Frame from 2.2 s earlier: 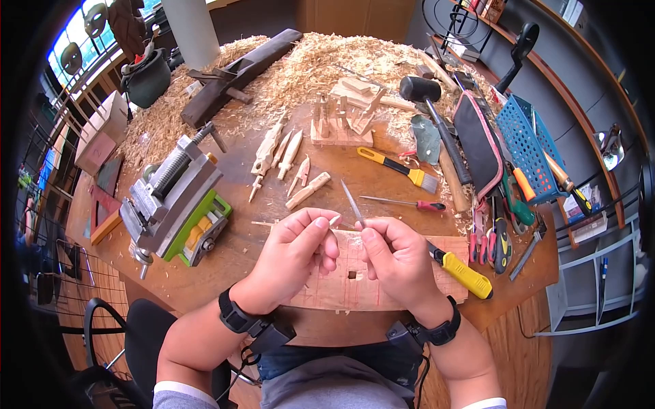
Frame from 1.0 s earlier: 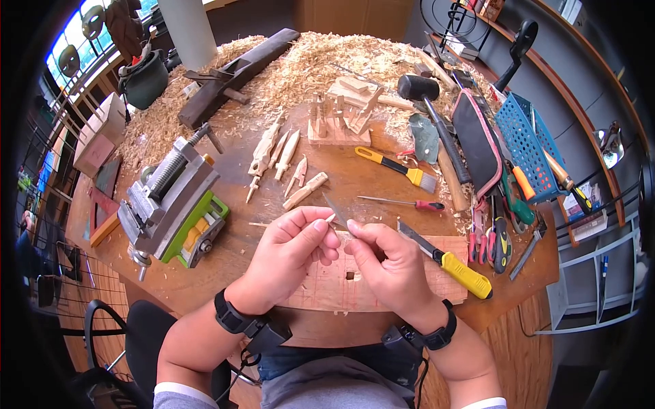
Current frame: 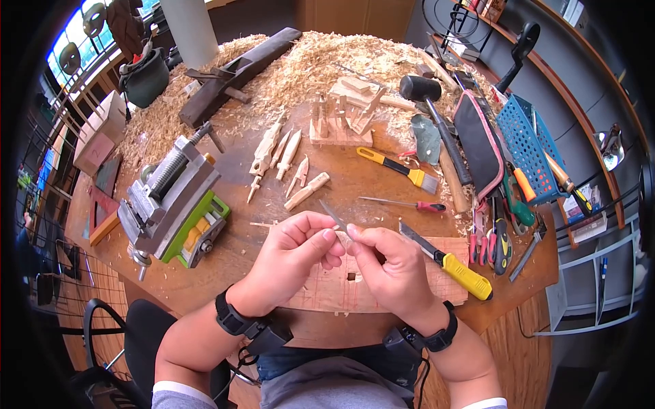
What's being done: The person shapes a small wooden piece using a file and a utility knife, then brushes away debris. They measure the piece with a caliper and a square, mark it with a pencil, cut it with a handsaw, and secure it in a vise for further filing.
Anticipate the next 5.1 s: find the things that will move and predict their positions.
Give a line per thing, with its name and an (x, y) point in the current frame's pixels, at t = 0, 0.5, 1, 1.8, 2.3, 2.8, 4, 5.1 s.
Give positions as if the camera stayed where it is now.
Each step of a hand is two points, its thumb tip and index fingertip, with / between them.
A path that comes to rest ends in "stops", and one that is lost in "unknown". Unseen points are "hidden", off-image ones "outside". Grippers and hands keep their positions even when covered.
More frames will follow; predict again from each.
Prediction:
thin metal needle file: (344, 226) (346, 225) (348, 225) (346, 226) (347, 226) (347, 216) (350, 221) (350, 214)
left hand: (326, 230)/(335, 226) (327, 229)/(336, 224) (328, 229)/(338, 224) (326, 224)/(340, 225) (320, 218)/(337, 224) (329, 225)/(343, 233) (328, 226)/(339, 224) (334, 233)/(343, 230)

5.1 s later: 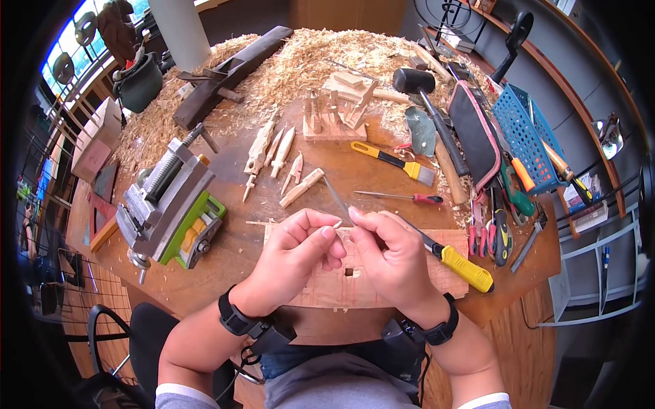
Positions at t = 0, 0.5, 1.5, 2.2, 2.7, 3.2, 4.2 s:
thin metal needle file: (344, 209) (337, 223) (338, 224) (343, 219) (338, 225) (342, 218) (338, 222)
small thin wooden stick: (337, 225) (329, 223) (327, 222) (329, 220) (322, 217) (331, 221) (327, 219)
left hand: (329, 228)/(338, 226) (322, 227)/(331, 223) (319, 224)/(326, 220) (320, 223)/(329, 221) (311, 217)/(323, 217) (323, 224)/(331, 219) (316, 219)/(331, 219)
right hand: (359, 231)/(353, 215) (352, 239)/(344, 224) (354, 243)/(347, 229) (354, 236)/(350, 225) (353, 244)/(348, 230) (357, 238)/(352, 223) (352, 242)/(347, 228)

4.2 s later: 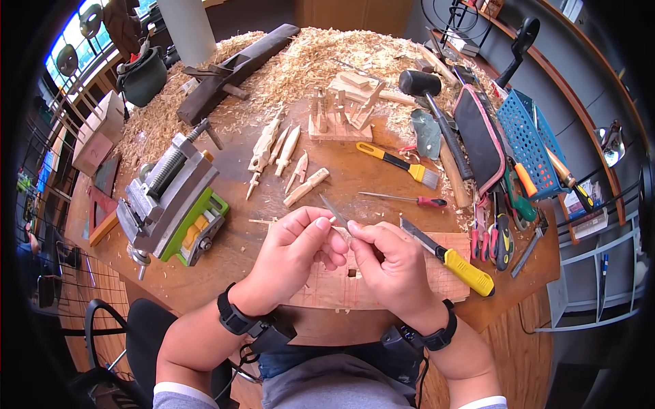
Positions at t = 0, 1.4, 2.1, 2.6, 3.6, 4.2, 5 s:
small thin wooden stick: (333, 220) (330, 216) (342, 231) (340, 227) stops
left hand: (321, 219)/(337, 219) (320, 214)/(337, 216) (326, 226)/(342, 226) (330, 228)/(340, 223) (325, 224)/(328, 224) (333, 229)/(338, 225) (326, 228)/(332, 227)

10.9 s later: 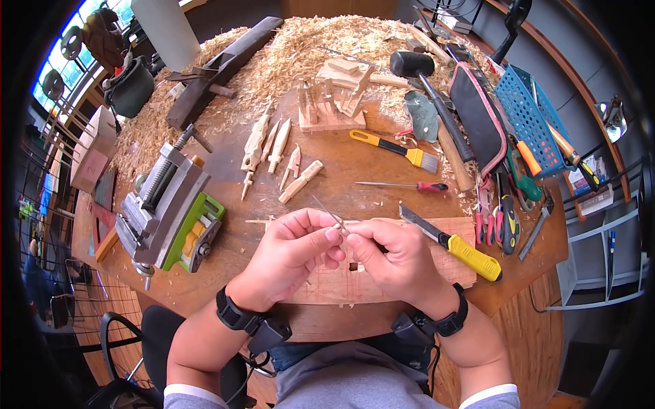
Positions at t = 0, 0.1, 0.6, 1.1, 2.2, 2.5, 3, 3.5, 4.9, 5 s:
right hand: (351, 242)/(346, 236) (352, 242)/(347, 235) (352, 245)/(348, 241) (355, 242)/(350, 236) (355, 242)/(351, 235) (353, 239)/(352, 235) (357, 240)/(355, 233) (359, 234)/(359, 231) (353, 242)/(347, 234) (359, 236)/(355, 230)

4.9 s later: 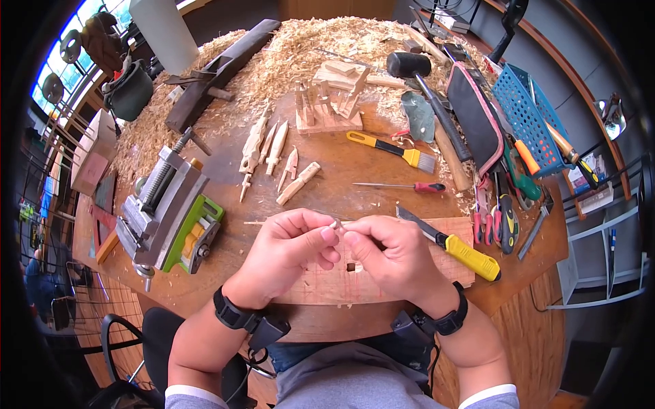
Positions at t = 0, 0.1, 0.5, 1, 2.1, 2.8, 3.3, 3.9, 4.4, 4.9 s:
right hand: (349, 242)/(343, 235) (355, 237)/(351, 231) (352, 242)/(350, 237) (357, 234)/(356, 229) (353, 239)/(354, 236) (354, 236)/(354, 233) (347, 238)/(346, 231) (349, 241)/(348, 240) (352, 243)/(353, 239) (353, 235)/(354, 232)

